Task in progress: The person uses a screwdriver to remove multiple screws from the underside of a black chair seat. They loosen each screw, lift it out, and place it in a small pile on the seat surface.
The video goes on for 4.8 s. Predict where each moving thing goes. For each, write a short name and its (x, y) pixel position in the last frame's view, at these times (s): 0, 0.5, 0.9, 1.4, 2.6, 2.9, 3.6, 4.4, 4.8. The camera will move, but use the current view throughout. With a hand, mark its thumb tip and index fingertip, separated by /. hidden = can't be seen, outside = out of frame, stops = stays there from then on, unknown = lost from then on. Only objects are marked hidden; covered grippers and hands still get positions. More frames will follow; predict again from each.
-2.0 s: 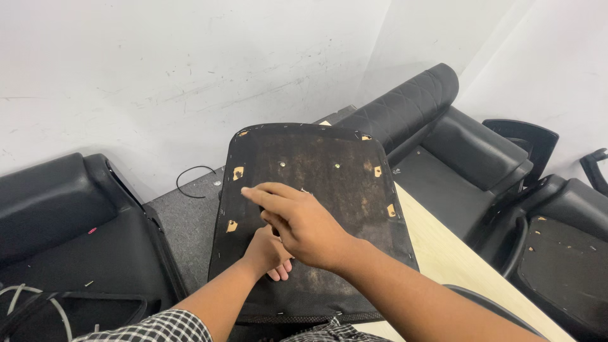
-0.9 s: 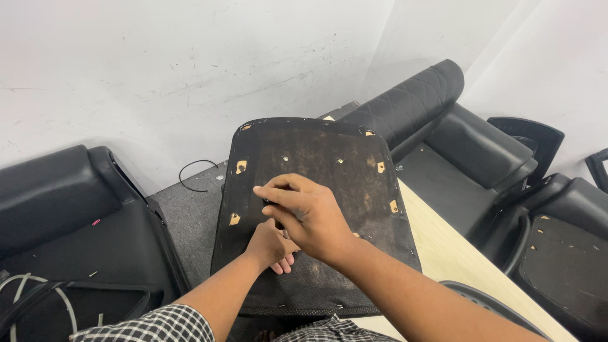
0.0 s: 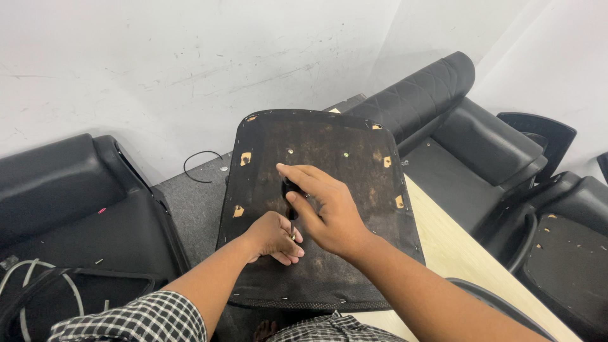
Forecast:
left hand: (302, 252)/(299, 242) (305, 241)/(297, 242) (303, 238)/(297, 234) stops
right hand: (290, 195)/(280, 167) (288, 198)/(282, 180) (313, 202)/(309, 192) (285, 190)/(296, 185) (304, 191)/(303, 187) (307, 197)/(307, 191) (271, 186)/(284, 181) (282, 196)/(271, 177) (289, 183)/(274, 163)

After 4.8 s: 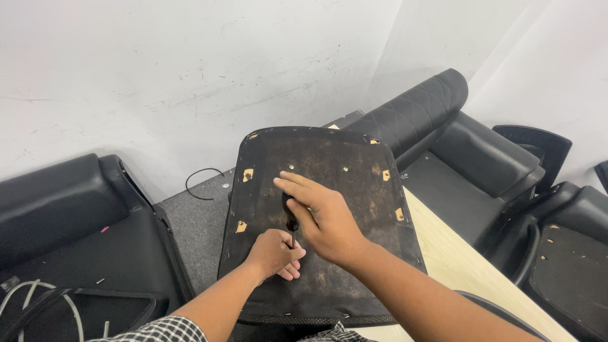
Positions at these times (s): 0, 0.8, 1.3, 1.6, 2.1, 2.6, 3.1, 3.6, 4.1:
right hand: (290, 199)/(275, 180) (303, 193)/(286, 177) (288, 216)/(278, 193) (289, 219)/(277, 191) (288, 232)/(279, 210) (279, 235)/(273, 209) (304, 205)/(294, 177) (299, 204)/(311, 193) (289, 207)/(292, 201)

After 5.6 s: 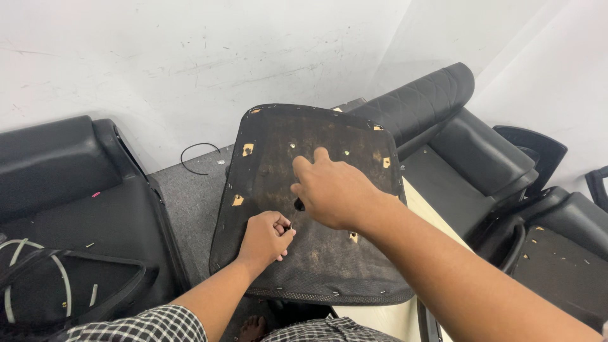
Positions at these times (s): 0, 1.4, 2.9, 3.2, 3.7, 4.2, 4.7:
right hand: (299, 190)/(312, 180) (299, 189)/(313, 187) (324, 201)/(315, 187) (320, 197)/(309, 185) (319, 199)/(309, 189) (304, 190)/(320, 183) (302, 192)/(306, 185)

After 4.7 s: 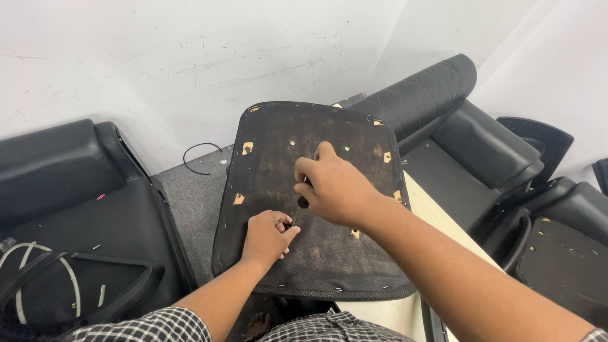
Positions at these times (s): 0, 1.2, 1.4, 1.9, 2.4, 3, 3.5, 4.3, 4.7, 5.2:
black-handled screwdriver: (304, 201) (349, 208) (353, 219) (349, 225) (336, 201) (317, 198) (310, 201) hidden hidden hidden
left hand: (298, 229)/(291, 226) (295, 227)/(287, 227) (295, 227)/(291, 227) (297, 227)/(289, 231) (294, 235)/(291, 222) (293, 232)/(288, 224) (293, 231)/(288, 227) (293, 233)/(290, 240) (299, 240)/(290, 242) (295, 244)/(282, 249)
right hand: (300, 188)/(305, 181) (384, 193)/(385, 213) (387, 215)/(385, 237) (382, 222)/(382, 242) (361, 205)/(361, 194) (326, 192)/(326, 172) (316, 200)/(312, 179) (300, 210)/(303, 195) (287, 229)/(295, 200) (283, 228)/(301, 201)

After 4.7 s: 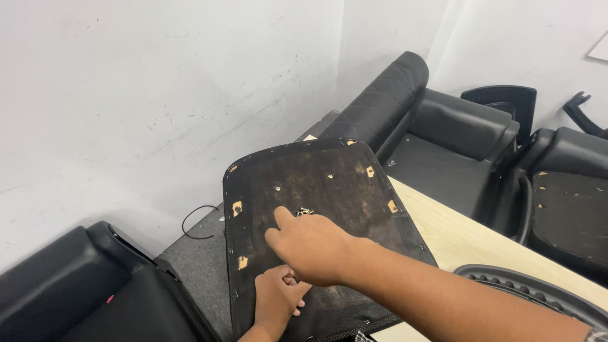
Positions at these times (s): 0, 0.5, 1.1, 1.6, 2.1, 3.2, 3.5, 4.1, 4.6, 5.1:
left hand: (310, 279)/(302, 284) (308, 284)/(297, 293) (308, 291)/(296, 296) (306, 294)/(298, 283) (296, 278)/(296, 259) (297, 279)/(296, 277) (300, 279)/(294, 281) (303, 280)/(300, 280) (298, 281)/(296, 279) (297, 283)/(290, 266)
right hand: (292, 278)/(291, 247) (287, 279)/(297, 246) (296, 271)/(297, 253) (297, 266)/(292, 250) (289, 269)/(284, 244) (296, 258)/(289, 237) (296, 256)/(295, 241) (287, 250)/(294, 237) (282, 252)/(294, 243) (316, 231)/(323, 224)

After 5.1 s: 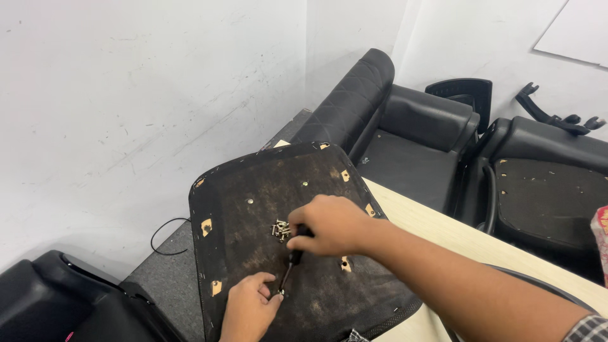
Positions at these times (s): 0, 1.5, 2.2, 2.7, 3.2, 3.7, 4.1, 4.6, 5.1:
black-handled screwdriver: (294, 258) (357, 239) (363, 253) (357, 255) (357, 258) (356, 239) (343, 221) (345, 248) (344, 251)
brass-colored screw: hidden hidden hidden (284, 237) (283, 230) (284, 231) (285, 232) (292, 247) (334, 276)
left hand: (279, 298)/(272, 280) (243, 286)/(199, 260) (250, 273)/(212, 241) (289, 243)/(286, 233) (287, 231)/(284, 229) (293, 230)/(290, 231) (285, 235)/(286, 226) (299, 250)/(298, 250) (336, 280)/(337, 277)
right hand: (294, 247)/(301, 238) (366, 252)/(377, 238) (365, 268)/(384, 266) (359, 269)/(377, 265) (360, 272)/(377, 267) (362, 250)/(370, 249) (358, 237)/(356, 229) (358, 268)/(357, 260) (340, 272)/(343, 276)

